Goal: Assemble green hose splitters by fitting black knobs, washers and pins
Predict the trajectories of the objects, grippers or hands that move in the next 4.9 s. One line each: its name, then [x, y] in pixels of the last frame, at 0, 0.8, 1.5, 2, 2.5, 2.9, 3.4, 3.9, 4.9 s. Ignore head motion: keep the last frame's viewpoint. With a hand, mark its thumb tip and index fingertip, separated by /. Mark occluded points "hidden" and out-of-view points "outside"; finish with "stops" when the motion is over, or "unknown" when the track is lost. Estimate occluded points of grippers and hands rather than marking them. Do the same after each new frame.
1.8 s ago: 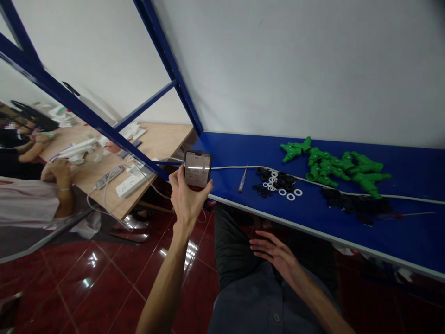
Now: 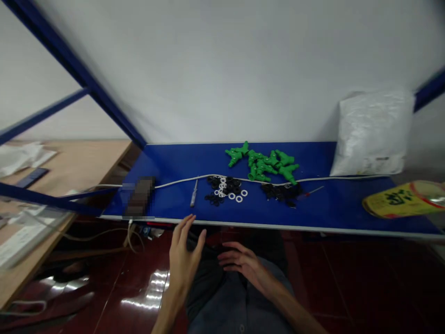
green Y-shaped hose splitter: [257, 174] [257, 174] [257, 174] [257, 174] [257, 174] [257, 174] [255, 171] [254, 200] [247, 207]
bunch of green hose splitters: [264, 161] [264, 161] [264, 161] [264, 161] [276, 161] [284, 162] stops
left hand: [202, 231]/[195, 217] [230, 199]/[232, 213] unknown
right hand: [237, 263]/[225, 248] [317, 199]/[308, 200] [328, 197]/[313, 203] [323, 199]/[314, 201] [319, 197]/[311, 198] [308, 190]/[301, 192] [253, 174]/[253, 164] [259, 198]/[258, 190] [243, 213]/[250, 198]

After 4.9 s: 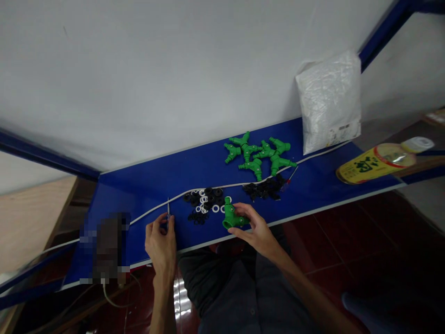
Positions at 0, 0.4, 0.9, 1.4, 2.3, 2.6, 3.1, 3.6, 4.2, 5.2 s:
green Y-shaped hose splitter: [232, 217] [230, 217] [227, 221] [235, 214] [241, 214] [241, 213] [242, 217] [242, 216] [243, 208] [244, 212]
black knob: hidden hidden hidden [263, 191] [257, 207] [257, 209] [247, 207] hidden hidden hidden
left hand: [171, 216]/[167, 214] [221, 226]/[217, 212] [231, 219]/[224, 210] [240, 210]/[230, 200] [244, 217]/[237, 208] [243, 217]/[237, 208] [244, 217]/[240, 205] [244, 218]/[240, 206] [246, 222]/[241, 207] [246, 217]/[239, 204]
right hand: [229, 230]/[233, 207] [228, 232]/[231, 209] [251, 200]/[254, 191] [261, 193]/[258, 189] [258, 209]/[253, 203] [259, 212]/[255, 205] [251, 211]/[245, 206] [250, 213]/[242, 210] [248, 210]/[241, 207] [276, 203]/[276, 206]

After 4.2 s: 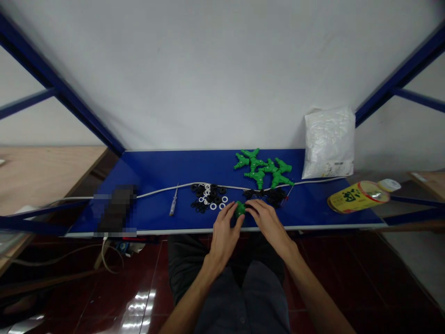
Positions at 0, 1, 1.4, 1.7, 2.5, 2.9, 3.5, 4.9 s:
left hand: [243, 216]/[241, 204] [243, 213]/[240, 201] [245, 212]/[246, 205] [244, 211]/[245, 206] [243, 211]/[243, 205] [242, 210]/[243, 204] [244, 211]/[244, 206] [379, 306]/[370, 292]
right hand: [246, 208]/[241, 204] [272, 209]/[271, 213] [248, 206]/[248, 209] [242, 203]/[243, 209] [244, 204]/[243, 210] [248, 208]/[237, 208] [237, 207]/[244, 208] [290, 203]/[292, 208]

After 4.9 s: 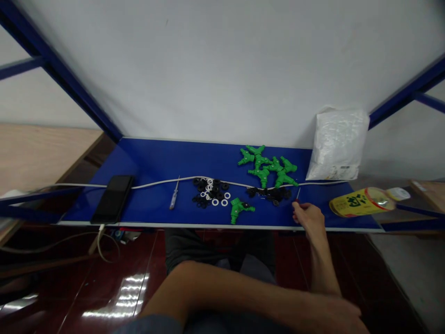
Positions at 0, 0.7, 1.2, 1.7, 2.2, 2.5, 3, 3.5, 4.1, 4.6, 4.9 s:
red-handled screwdriver: [297, 199] [309, 218] [284, 197] [264, 193] [262, 195] [253, 194] hidden hidden hidden hidden hidden
left hand: [378, 312]/[369, 297] [234, 195]/[236, 190] [230, 196]/[234, 189] [249, 211]/[250, 202] stops
right hand: [293, 204]/[294, 208] [310, 225]/[314, 227] [293, 198]/[293, 194] [267, 199]/[266, 194] [262, 200]/[261, 195] [256, 200]/[247, 194] [251, 199]/[241, 191] [253, 197]/[243, 196] [253, 199]/[250, 199] [252, 197]/[251, 199] [252, 200]/[242, 201]

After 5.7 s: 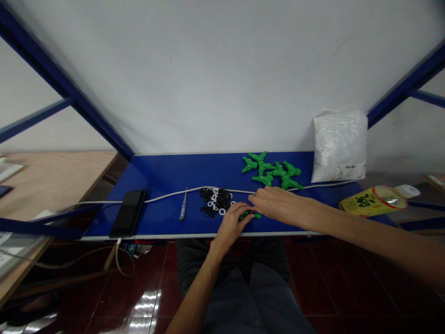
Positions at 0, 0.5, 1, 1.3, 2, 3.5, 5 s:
red-handled screwdriver: hidden [287, 179] [254, 192] [251, 194] [270, 211] hidden [255, 212]
black knob: hidden hidden hidden [256, 197] [258, 207] [249, 208] hidden
left hand: [253, 216]/[254, 210] [255, 217]/[257, 204] [244, 224]/[240, 210] [245, 226]/[240, 217] [243, 223]/[239, 217] [241, 223]/[239, 217] [246, 219]/[244, 213]
right hand: [256, 207]/[257, 209] [285, 186]/[288, 192] [255, 198]/[252, 195] [254, 197]/[251, 198] [260, 206]/[253, 205] [255, 211]/[246, 207] [246, 214]/[247, 218]

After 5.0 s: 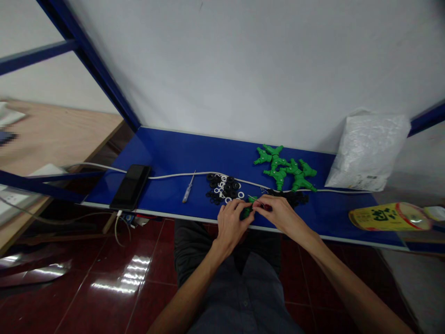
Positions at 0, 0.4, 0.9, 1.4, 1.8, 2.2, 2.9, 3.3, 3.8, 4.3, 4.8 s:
red-handled screwdriver: [264, 206] [254, 207] [260, 200] [262, 194] [260, 198] [259, 197] [259, 195] [273, 204] [272, 194] stops
right hand: [255, 207]/[254, 211] [249, 208]/[247, 212] [250, 206]/[250, 210] [252, 205]/[252, 208] [251, 207]/[252, 209] [250, 207]/[253, 205] [251, 205]/[250, 199] [271, 207]/[264, 205] [274, 207]/[270, 208] [274, 208]/[270, 210] [274, 210]/[270, 212]

